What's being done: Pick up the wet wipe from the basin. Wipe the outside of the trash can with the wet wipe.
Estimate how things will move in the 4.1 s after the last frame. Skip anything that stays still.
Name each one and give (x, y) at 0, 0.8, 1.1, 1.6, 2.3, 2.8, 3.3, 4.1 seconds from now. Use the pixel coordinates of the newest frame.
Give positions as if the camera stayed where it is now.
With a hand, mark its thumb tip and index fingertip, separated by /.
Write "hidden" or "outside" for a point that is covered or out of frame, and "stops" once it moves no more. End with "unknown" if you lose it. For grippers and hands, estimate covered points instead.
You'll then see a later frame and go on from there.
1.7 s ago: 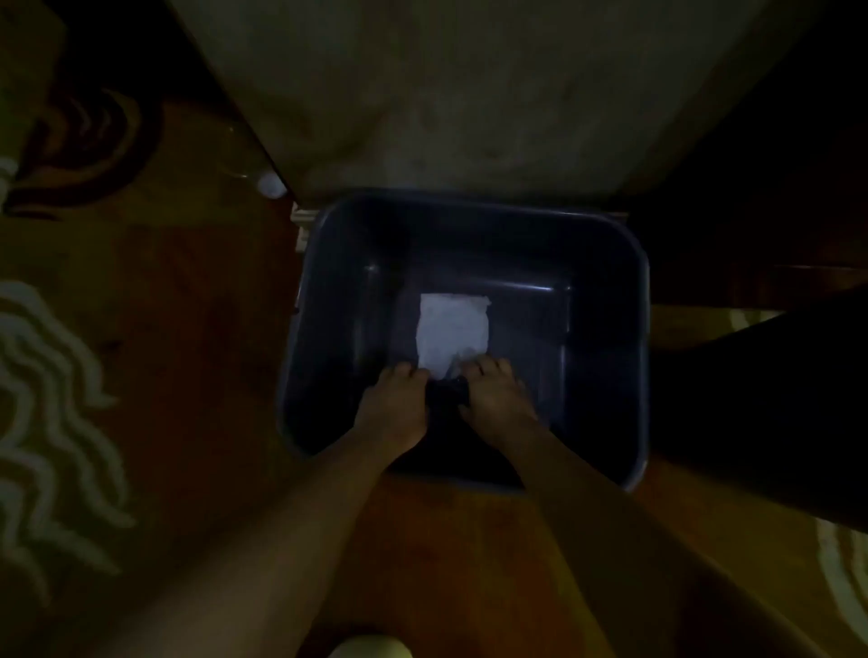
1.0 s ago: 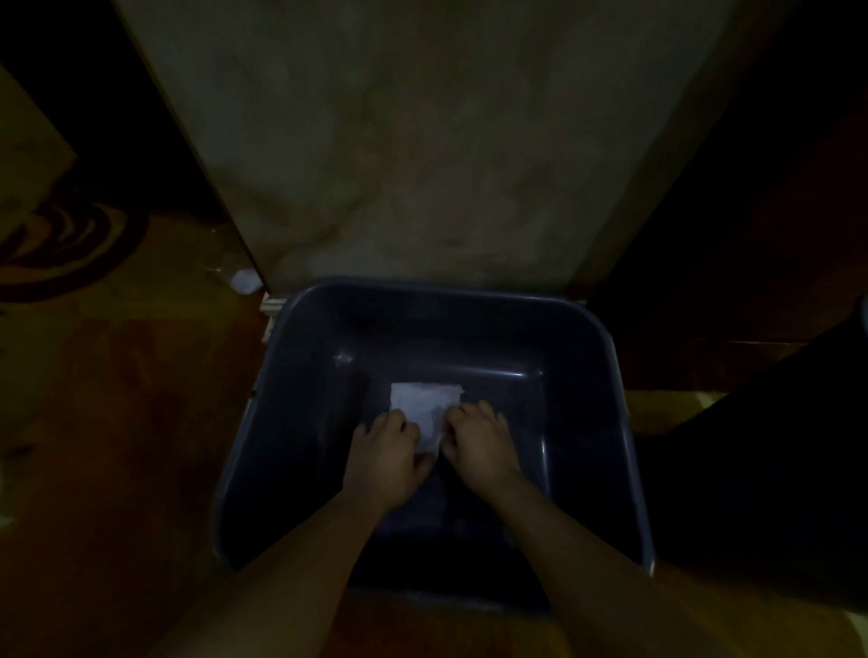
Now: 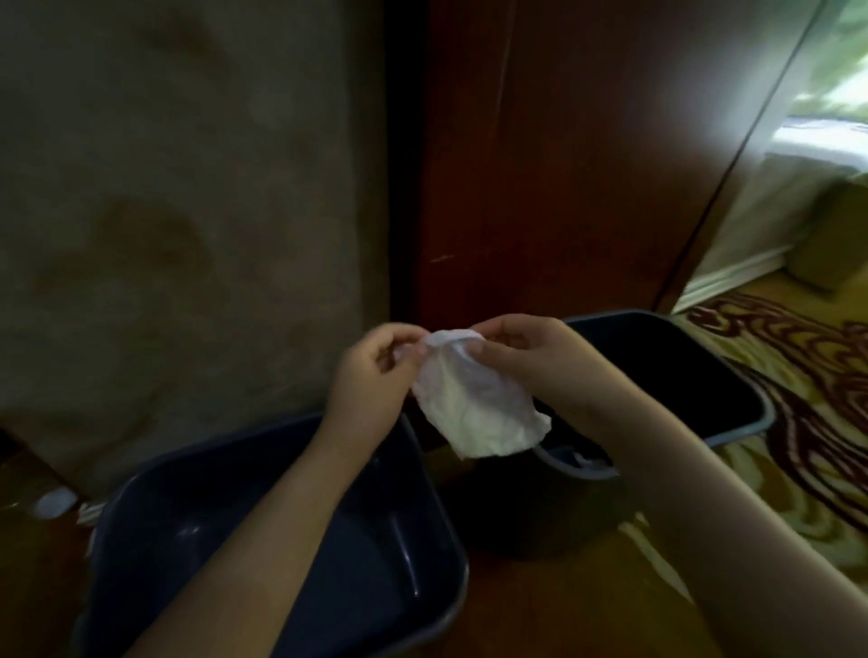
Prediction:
white wet wipe: (475, 397) (833, 527) (758, 552) outside (738, 454) (842, 557) (635, 511) outside
gray plastic trash can: (617, 427) (617, 427) (588, 432) (652, 454) (707, 531) (663, 503) (675, 507) (659, 514)
left hand: (426, 342)/(435, 337) (723, 415)/(721, 382) (719, 451)/(707, 446) (667, 343)/(681, 354) (639, 415)/(663, 423) (606, 403)/(623, 405) (612, 396)/(624, 414) (601, 394)/(604, 406)
right hand: (464, 339)/(456, 339) (863, 488)/(833, 481) (786, 546)/(750, 528) outside (681, 468)/(709, 427) (830, 576)/(836, 541) (604, 562)/(615, 503) outside/(860, 611)

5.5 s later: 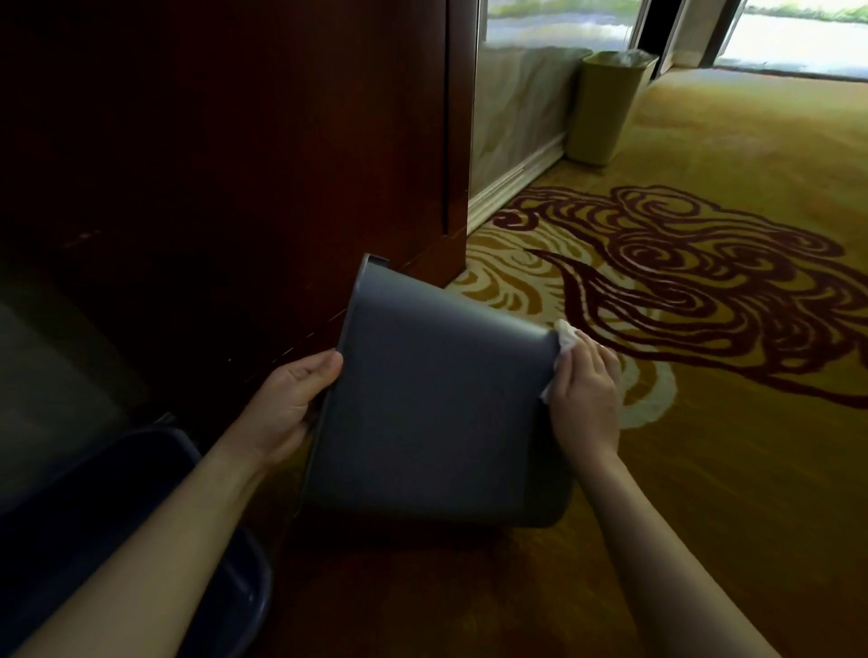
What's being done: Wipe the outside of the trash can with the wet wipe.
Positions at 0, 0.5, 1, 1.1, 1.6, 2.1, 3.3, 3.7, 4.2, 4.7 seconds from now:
white wet wipe: (560, 355) (556, 383) (616, 403) (601, 377) (406, 335) (599, 356) (408, 363) (607, 371) (652, 425) (530, 394)
gray plastic trash can: (437, 404) (422, 433) (463, 359) (471, 339) (491, 391) (476, 391) (491, 390) (476, 389) (477, 411) (462, 396)
left hand: (341, 352)/(365, 349) (306, 276)/(349, 322) (366, 316)/(373, 304) (367, 328)/(375, 305) (354, 351)/(385, 354) (357, 358)/(390, 360) (360, 339)/(390, 344) (360, 289)/(382, 317) (395, 310)/(400, 321) (363, 387)/(369, 366)
right hand: (569, 350)/(566, 326) (561, 390)/(566, 360) (627, 409)/(606, 404) (609, 385)/(582, 394) (402, 369)/(407, 314) (608, 372)/(611, 341) (408, 420)/(395, 359) (600, 398)/(613, 360) (662, 427)/(648, 407) (532, 403)/(516, 388)

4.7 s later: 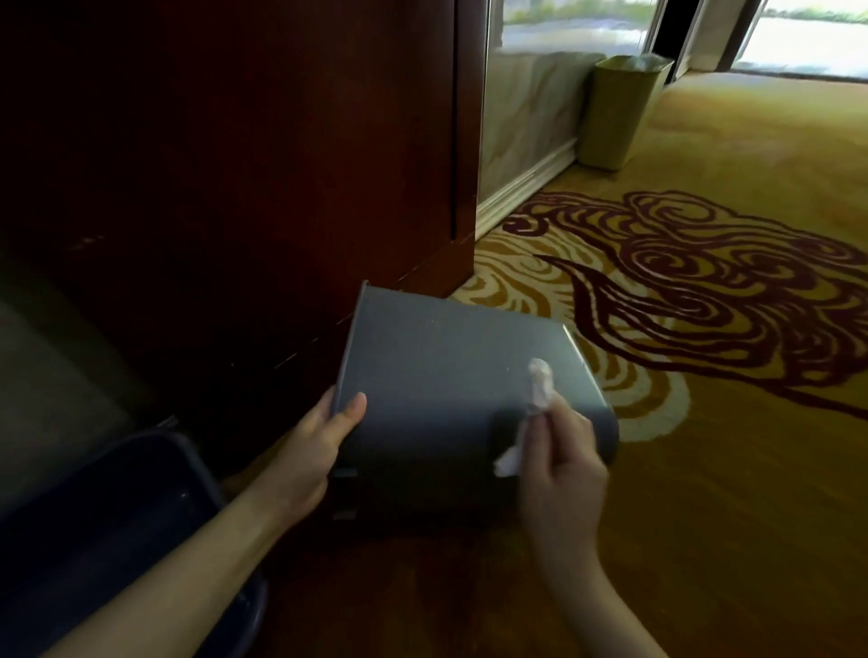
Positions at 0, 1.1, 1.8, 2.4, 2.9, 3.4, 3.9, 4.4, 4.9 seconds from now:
white wet wipe: (533, 407) (420, 390) (584, 394) (502, 351) (603, 446) (581, 551) (583, 538) (603, 462) (577, 432)
gray plastic trash can: (464, 407) (467, 441) (461, 443) (457, 444) (451, 450) (462, 453) (457, 444) (458, 423) (455, 424)
left hand: (361, 396)/(368, 374) (365, 360)/(386, 378) (364, 361)/(384, 378) (364, 363)/(379, 376) (362, 364)/(374, 379) (478, 404)/(467, 355) (534, 523)/(586, 452) (510, 509)/(568, 442) (397, 349)/(363, 318)
right hand: (535, 416)/(519, 400) (433, 409)/(425, 373) (595, 400)/(586, 387) (502, 363)/(492, 349) (608, 463)/(612, 433) (603, 536)/(600, 514) (600, 529)/(595, 503) (610, 467)/(607, 440) (589, 454)/(590, 419)

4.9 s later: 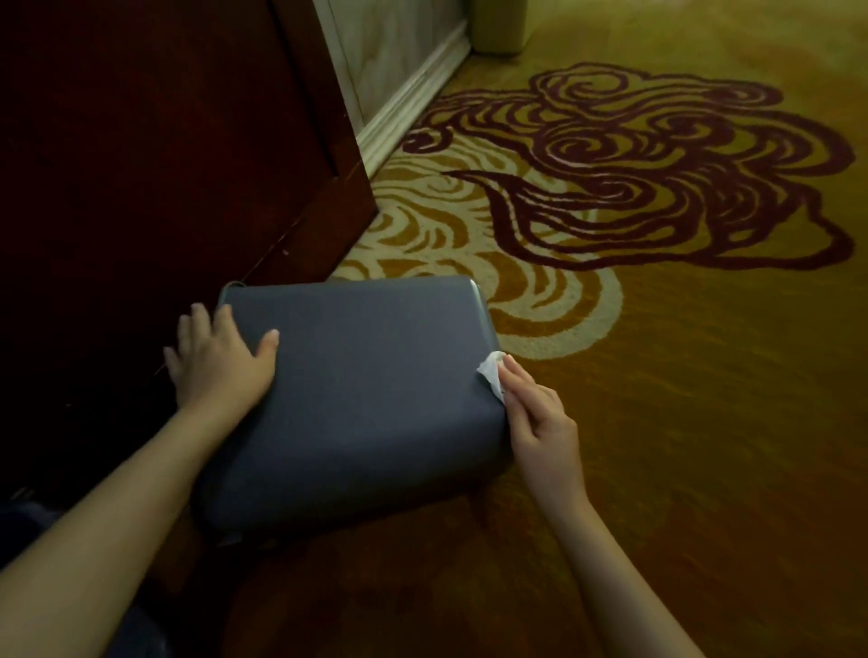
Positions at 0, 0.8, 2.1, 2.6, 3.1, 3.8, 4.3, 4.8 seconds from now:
white wet wipe: (492, 373) (482, 362) (361, 368) (228, 333) (495, 307) (414, 316) (490, 339) (537, 415)
gray plastic trash can: (355, 400) (343, 395) (327, 429) (327, 363) (323, 387) (305, 411) (328, 432) (340, 466)
left hand: (270, 331)/(220, 303) (190, 308)/(221, 331) (157, 359)/(183, 362) (137, 347)/(176, 354) (134, 391)/(170, 390) (124, 422)/(172, 405) (91, 343)/(148, 356) (192, 417)/(208, 430)
right hand: (509, 393)/(503, 355) (496, 381)/(488, 343) (375, 418)/(347, 358) (240, 375)/(207, 308) (500, 327)/(508, 280) (419, 308)/(420, 265) (496, 319)/(496, 281) (537, 385)/(517, 388)

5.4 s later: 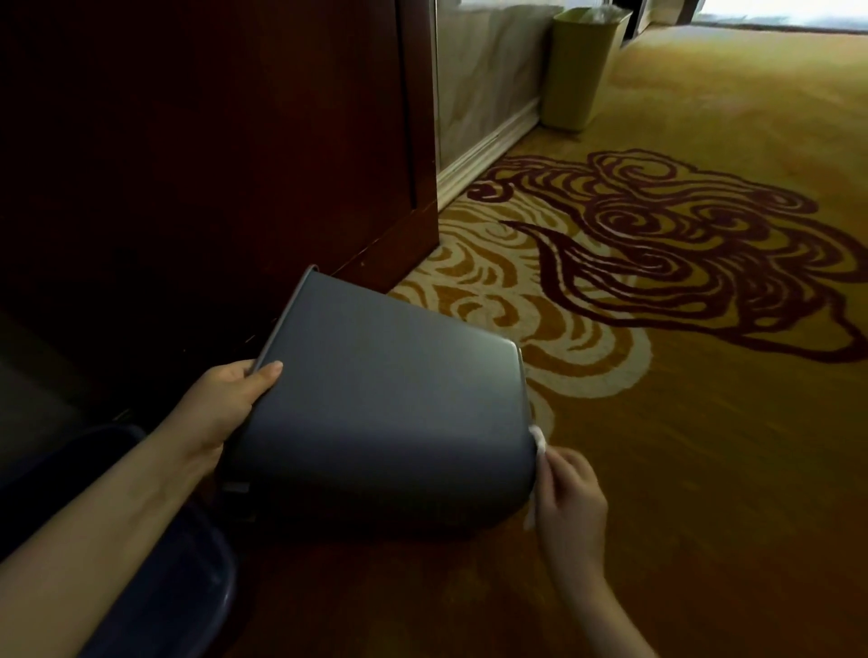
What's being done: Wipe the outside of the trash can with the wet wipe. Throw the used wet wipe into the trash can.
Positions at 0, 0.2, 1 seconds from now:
white wet wipe: (537, 461) (540, 505) (378, 297)
gray plastic trash can: (387, 407) (388, 407) (303, 360)
left hand: (281, 363)/(292, 367) (282, 357)/(294, 360) (281, 407)/(282, 404)
right hand: (540, 460)/(532, 447) (544, 487)/(536, 478) (388, 285)/(368, 231)

